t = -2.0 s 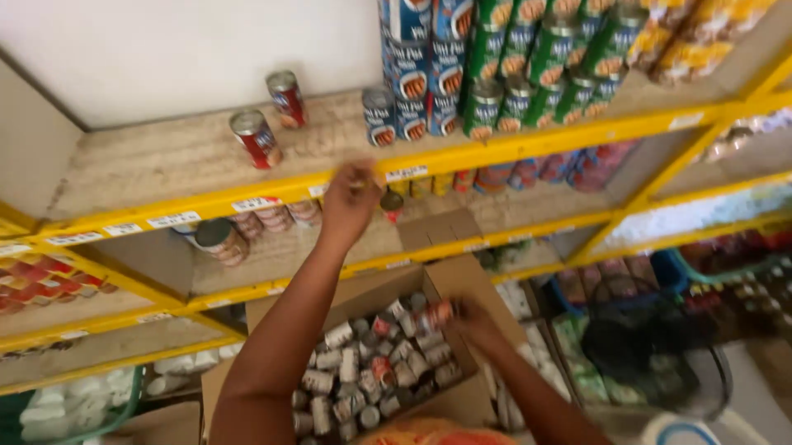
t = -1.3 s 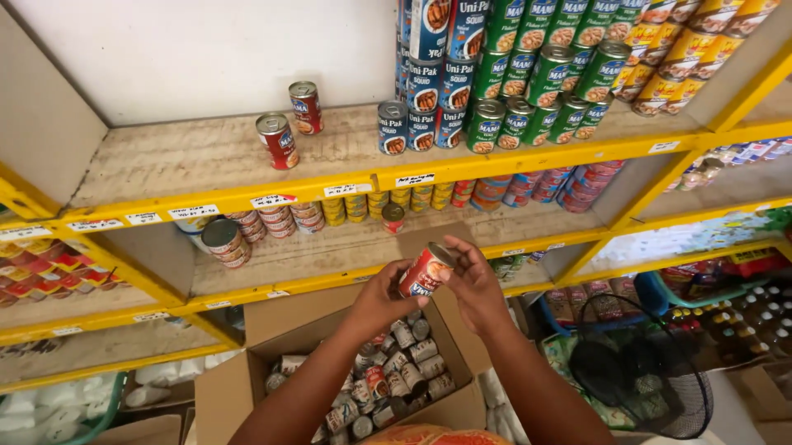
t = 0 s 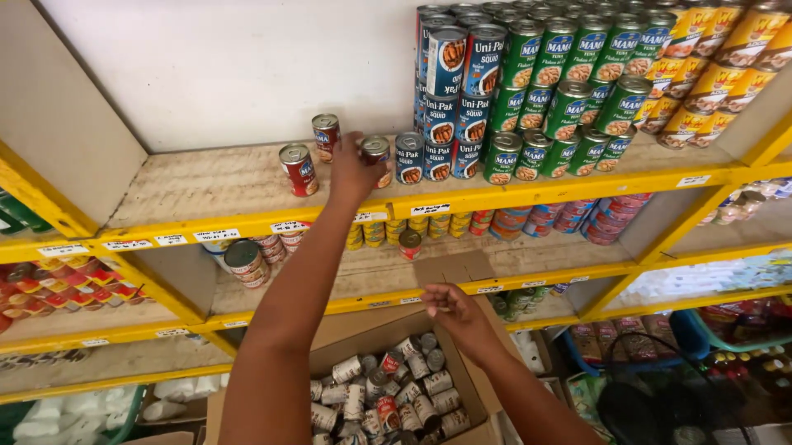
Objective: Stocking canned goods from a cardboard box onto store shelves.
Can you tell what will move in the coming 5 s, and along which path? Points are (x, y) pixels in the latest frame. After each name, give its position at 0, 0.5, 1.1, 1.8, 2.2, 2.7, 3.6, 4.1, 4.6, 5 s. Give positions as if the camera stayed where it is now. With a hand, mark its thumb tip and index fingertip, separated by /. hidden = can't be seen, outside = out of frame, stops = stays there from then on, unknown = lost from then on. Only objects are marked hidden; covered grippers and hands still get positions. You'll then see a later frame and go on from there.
red Mama tuna can: (298, 171) (307, 170) (338, 164) (350, 162) stops
red Mama tuna can: (327, 137) (327, 137) (327, 137) (323, 133) (343, 127) (371, 126) stops
left hand: (388, 165)/(360, 136) (313, 167)/(290, 151) (336, 167)/(333, 147) (327, 128)/(311, 117) (353, 133)/(338, 110) (385, 131)/(357, 131) (339, 121)/(366, 130) (339, 194)/(341, 187) (358, 416)/(354, 412) (377, 433)/(374, 435)
right hand: (432, 310)/(429, 289) (455, 345)/(453, 335) (463, 355)/(458, 348) (466, 362)/(463, 356) (466, 362)/(464, 359) (461, 372)/(458, 369) (447, 376)/(444, 370) (465, 378)/(461, 370) (437, 407)/(435, 400) (402, 444)/(401, 410)

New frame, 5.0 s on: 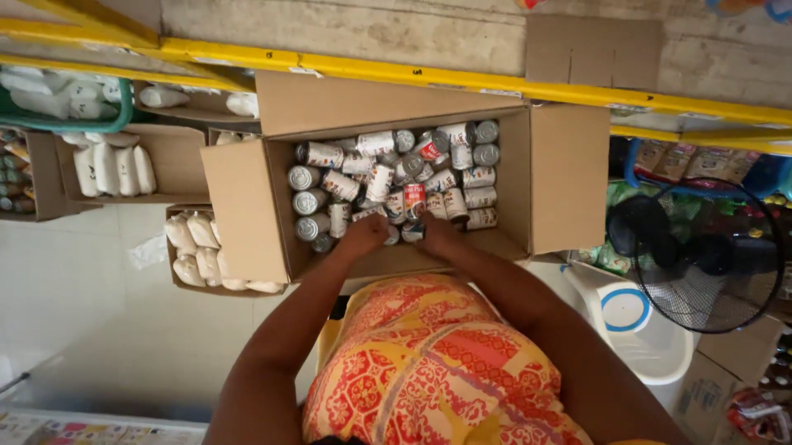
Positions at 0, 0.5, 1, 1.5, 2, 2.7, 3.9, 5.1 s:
blue and red Uni-Pak squid can: hidden (385, 243) (352, 227) (402, 203) hidden hidden hidden hidden
blue and red Uni-Pak squid can: (415, 200) (416, 205) (418, 212) (474, 220) hidden hidden hidden hidden
left hand: (390, 228)/(385, 226) (394, 218)/(402, 226) (347, 207)/(354, 200) (398, 202)/(402, 149) unknown
right hand: (415, 247)/(420, 212) (420, 209)/(422, 192) (415, 224)/(420, 202) (489, 179)/(488, 172) unknown

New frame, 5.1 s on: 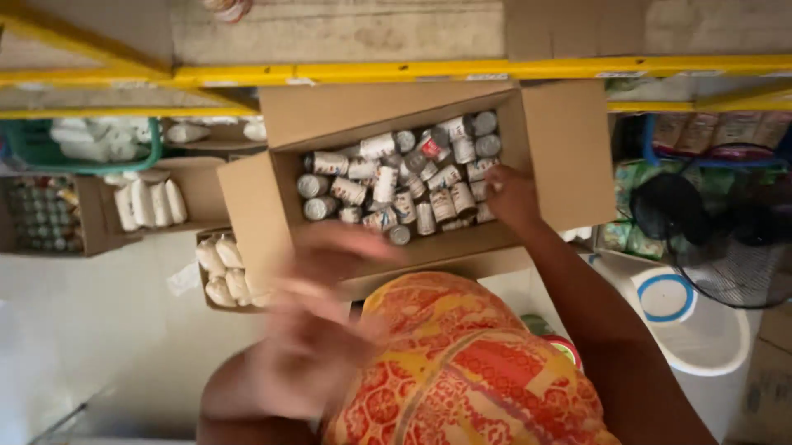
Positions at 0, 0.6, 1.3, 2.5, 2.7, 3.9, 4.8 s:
blue and red Uni-Pak squid can: (432, 145) (414, 145) (429, 301) hidden hidden hidden hidden
left hand: (369, 324)/(340, 308) (171, 304)/(144, 312) (402, 221)/(401, 200) outside outside outside outside
right hand: (485, 181)/(486, 172) (438, 148)/(432, 131) (478, 186)/(467, 165) outside unknown

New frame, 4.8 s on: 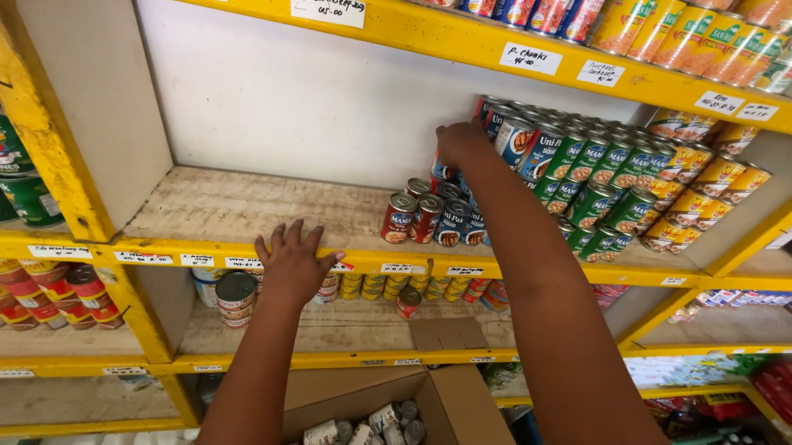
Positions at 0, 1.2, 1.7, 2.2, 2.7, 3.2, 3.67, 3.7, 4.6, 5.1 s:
red Mama tuna can: (398, 218) (398, 218) (398, 218) (398, 218) (398, 218) (402, 204) (452, 172) (452, 172) (447, 177) (444, 188)
right hand: (450, 157)/(445, 137) (452, 137)/(455, 137) (454, 141)/(456, 140) (453, 144)/(453, 139) (433, 165)/(435, 157) (412, 200)/(418, 193) (461, 158)/(462, 147) (461, 161)/(463, 148) (432, 168)/(433, 164) (405, 193)/(405, 181)

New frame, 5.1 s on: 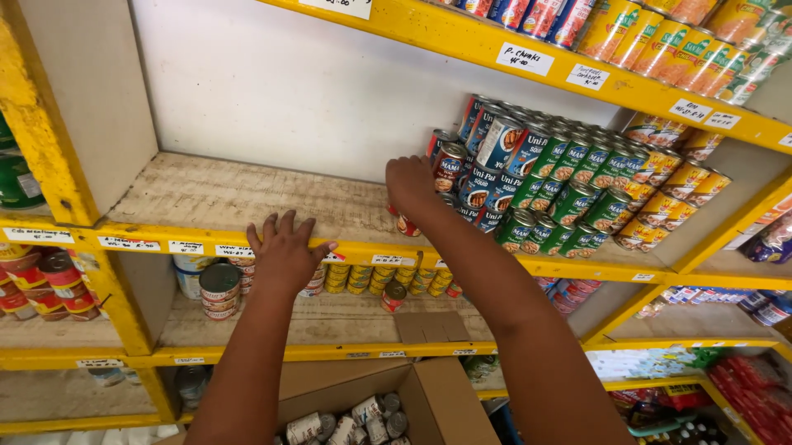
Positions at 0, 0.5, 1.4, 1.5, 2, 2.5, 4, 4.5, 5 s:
red Mama tuna can: (407, 225) (407, 225) (407, 225) (407, 225) (407, 225) (407, 225) (410, 192) (402, 198) (376, 188)
red Mama tuna can: (449, 167) (449, 167) (457, 186) (456, 186) (453, 186) (455, 188) (453, 229) (454, 220) (454, 220)
red Mama tuna can: (397, 194) (438, 159) (446, 164) stops
blue and red Uni-Pak squid can: (442, 219) (442, 219) (442, 219) (442, 219) (442, 219) (442, 219) (429, 206) (420, 213) (426, 208)
left hand: (333, 243)/(310, 220) (333, 244)/(311, 221) (334, 245)/(311, 222) (334, 244)/(311, 221) (334, 245)/(311, 221) (343, 245)/(318, 208) (432, 219)/(420, 187) (402, 209)/(381, 170) (380, 201)/(357, 182)
right hand: (397, 186)/(397, 174) (452, 158)/(451, 156) (462, 177)/(474, 172) (459, 174)/(474, 171) (454, 175)/(465, 157) (460, 177)/(467, 161) (456, 222)/(461, 203) (477, 204)/(486, 205) (477, 232)/(482, 215)

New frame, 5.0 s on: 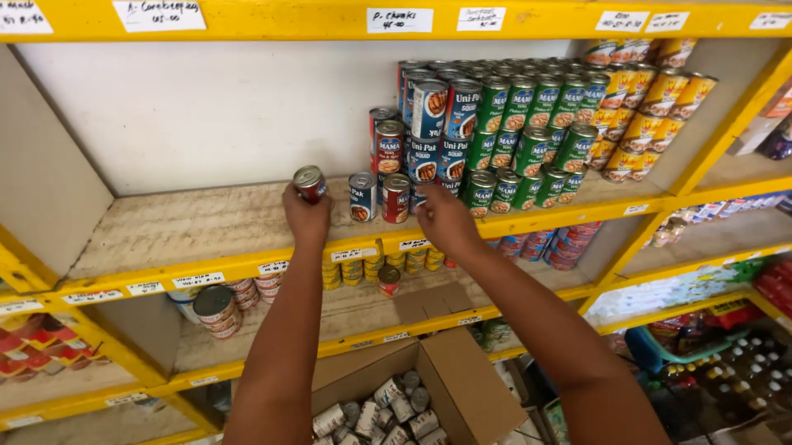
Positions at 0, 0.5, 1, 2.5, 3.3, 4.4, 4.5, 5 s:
red Mama tuna can: (311, 187) (307, 182) (292, 183) (396, 160) stops
blue and red Uni-Pak squid can: (363, 198) (363, 198) (354, 197) (442, 205) (444, 203) (442, 200) stops
left hand: (329, 196)/(302, 182) (325, 186)/(294, 175) (316, 181)/(282, 174) (420, 173)/(389, 150) (412, 182)/(383, 162) (381, 267)/(369, 229) stops
right hand: (417, 209)/(420, 191) (385, 200)/(394, 182) (347, 209)/(348, 194) (428, 224)/(461, 195) (435, 220)/(461, 192) (438, 216)/(449, 199) (437, 214)/(448, 198) (434, 211)/(446, 196)

